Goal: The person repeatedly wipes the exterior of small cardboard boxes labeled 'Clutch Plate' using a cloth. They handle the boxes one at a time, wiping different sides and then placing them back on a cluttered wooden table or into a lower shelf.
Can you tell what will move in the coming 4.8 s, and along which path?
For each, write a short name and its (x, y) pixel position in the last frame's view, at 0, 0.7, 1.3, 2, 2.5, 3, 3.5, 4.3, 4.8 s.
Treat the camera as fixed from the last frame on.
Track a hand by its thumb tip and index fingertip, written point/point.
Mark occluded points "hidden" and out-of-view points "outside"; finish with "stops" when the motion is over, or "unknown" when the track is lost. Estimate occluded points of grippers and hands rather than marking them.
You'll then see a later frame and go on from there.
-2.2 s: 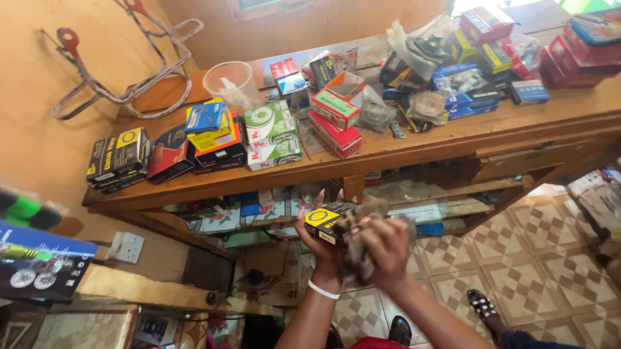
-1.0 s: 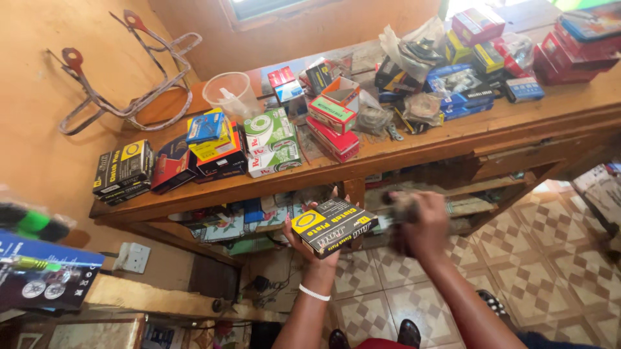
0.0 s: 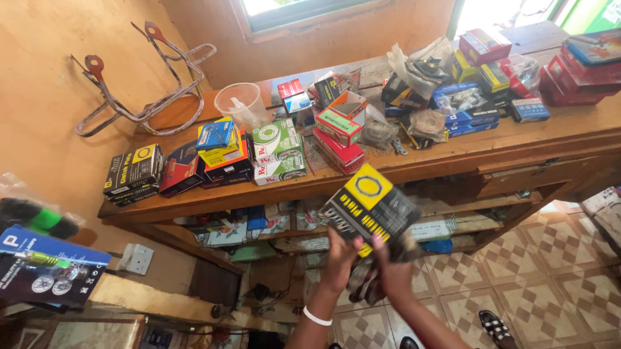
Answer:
black and yellow Clutch Plate box: (371, 210) (360, 241) (348, 230) (324, 214) (335, 222) (342, 224) (346, 233) (350, 259) (342, 253)
brown plaid cloth: (376, 271) (397, 256) (383, 274) (411, 245) (399, 220) (413, 221) (429, 231) (372, 215) (339, 229)
left hand: (355, 241)/(339, 210) (346, 229)/(345, 205) (307, 257)/(334, 209) (276, 208)/(310, 176) (290, 215)/(326, 196) (297, 216)/(333, 199) (300, 220)/(338, 191) (318, 239)/(347, 212) (308, 225)/(340, 206)
right hand: (375, 239)/(378, 228) (380, 244)/(383, 228) (380, 245)/(375, 234) (406, 240)/(410, 221) (392, 223)/(397, 210) (399, 228)/(404, 218) (415, 232)/(424, 209) (366, 216)/(370, 186) (333, 245)/(343, 210)

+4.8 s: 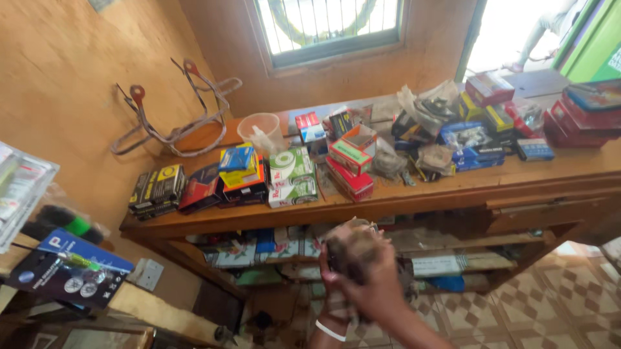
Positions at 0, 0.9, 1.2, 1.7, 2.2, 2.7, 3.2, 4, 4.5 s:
black and yellow Clutch Plate box: (355, 278) (341, 266) (342, 251) (367, 262) (382, 272) (372, 267) (373, 261) (375, 253) (331, 286)
brown plaid cloth: (353, 254) (395, 230) (355, 252) (408, 253) (415, 253) (413, 288) (373, 272) (345, 265) (341, 249)
left hand: (322, 250)/(354, 232) (300, 245)/(336, 221) (328, 237)/(344, 215) (358, 233)/(357, 236) (374, 241)/(361, 242) (333, 243)/(369, 238) (331, 254)/(360, 237) (325, 252)/(357, 241) (318, 254)/(340, 246)
right hand: (346, 269)/(357, 236) (389, 237)/(391, 212) (338, 273)/(361, 232) (378, 259)/(396, 240) (405, 243)/(418, 219) (400, 258)/(400, 248) (354, 290)/(349, 266) (335, 277)/(333, 245) (330, 255)/(333, 233)

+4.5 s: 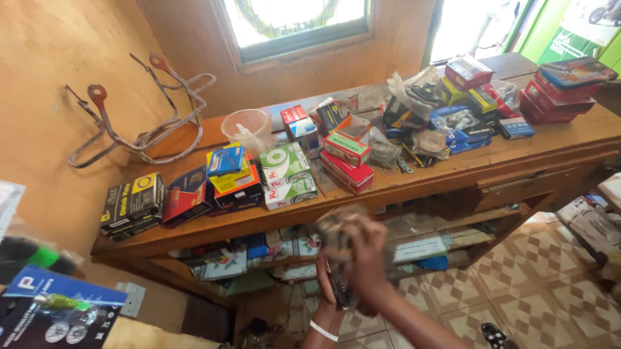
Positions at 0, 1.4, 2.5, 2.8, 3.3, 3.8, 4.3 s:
black and yellow Clutch Plate box: (339, 281) (303, 226) (250, 253) (260, 270) outside outside hidden
brown plaid cloth: (347, 242) (288, 241) (285, 162) stops
left hand: (320, 250)/(342, 239) (276, 240)/(291, 229) (204, 267)/(226, 224) (201, 298)/(219, 270) outside unknown
right hand: (340, 250)/(343, 227) (285, 251)/(283, 230) (272, 210)/(250, 186) (269, 249)/(259, 234) outside outside unknown

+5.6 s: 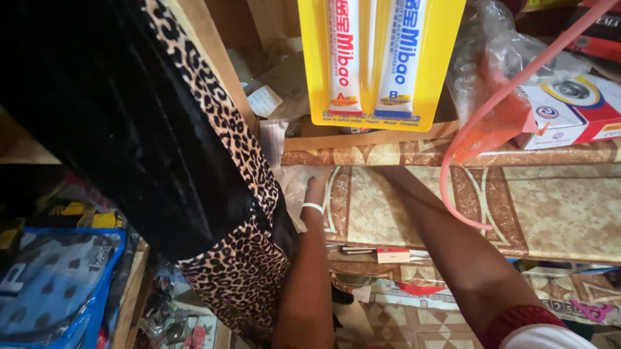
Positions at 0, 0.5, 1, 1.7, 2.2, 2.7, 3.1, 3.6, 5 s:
left hand: (323, 176)/(321, 171) (316, 167)/(314, 164) (327, 173)/(324, 166) (540, 219)/(524, 184) outside outside outside outside outside
right hand: (357, 136)/(369, 118) (361, 135)/(369, 122) (360, 123)/(364, 115) (534, 211)/(531, 191) outside outside unknown

